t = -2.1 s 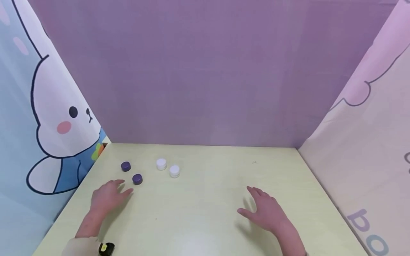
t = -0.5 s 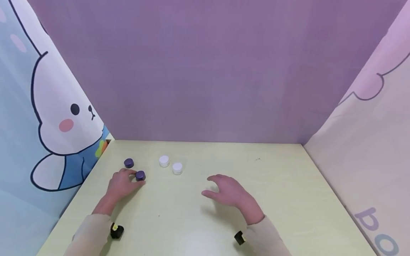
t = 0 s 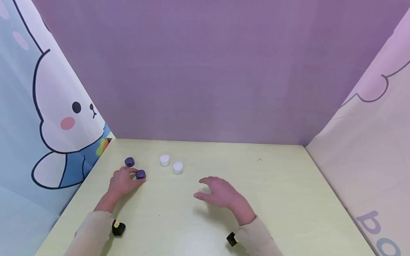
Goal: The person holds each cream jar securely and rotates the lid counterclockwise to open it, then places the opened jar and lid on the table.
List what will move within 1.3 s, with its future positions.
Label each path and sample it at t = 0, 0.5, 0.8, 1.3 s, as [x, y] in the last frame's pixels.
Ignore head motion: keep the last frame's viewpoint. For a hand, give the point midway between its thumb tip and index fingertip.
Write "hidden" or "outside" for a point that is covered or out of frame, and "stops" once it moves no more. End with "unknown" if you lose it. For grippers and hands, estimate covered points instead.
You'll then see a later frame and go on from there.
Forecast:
purple cream jar body: [141, 176] [142, 175] [145, 174] [153, 173]
purple jar lid: [141, 173] [142, 172] [145, 171] [154, 170]
left hand: [140, 176] [140, 176] [144, 175] [152, 172]
right hand: [196, 188] [195, 189] [198, 189] [205, 187]

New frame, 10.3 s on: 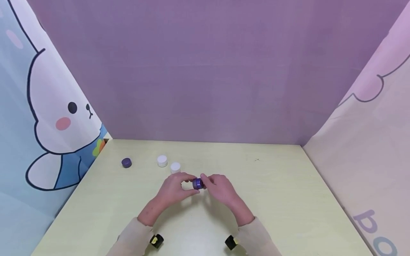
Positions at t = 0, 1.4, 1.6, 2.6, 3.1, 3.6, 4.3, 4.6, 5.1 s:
right hand: [201, 181] [197, 185] [199, 183] [197, 189] [197, 188] [199, 185] [200, 189] stops

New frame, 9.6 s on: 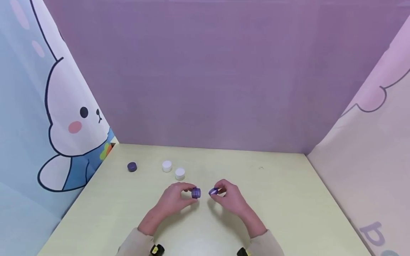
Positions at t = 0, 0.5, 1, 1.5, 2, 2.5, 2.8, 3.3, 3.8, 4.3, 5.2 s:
purple jar lid: [213, 191] [220, 192] [227, 184] [232, 181] [241, 175] [247, 171] [252, 170] [259, 168] stops
right hand: [211, 193] [216, 192] [223, 183] [229, 183] [238, 176] [245, 172] [250, 171] [257, 169] stops

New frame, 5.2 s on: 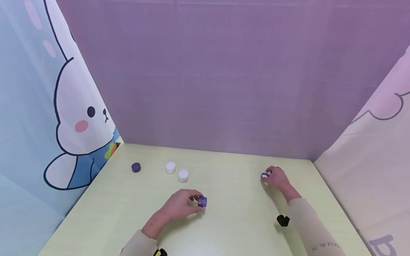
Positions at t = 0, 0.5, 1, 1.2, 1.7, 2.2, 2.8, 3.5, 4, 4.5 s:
purple cream jar body: [202, 202] [202, 202] [197, 200] [199, 199] [196, 196] [199, 193] [198, 177] [201, 169] stops
left hand: [202, 204] [203, 205] [196, 204] [198, 201] [197, 200] [199, 194] [198, 179] [201, 171] stops
right hand: [264, 176] [259, 178] [251, 187] [248, 188] [242, 192] [239, 200] [237, 203] stops

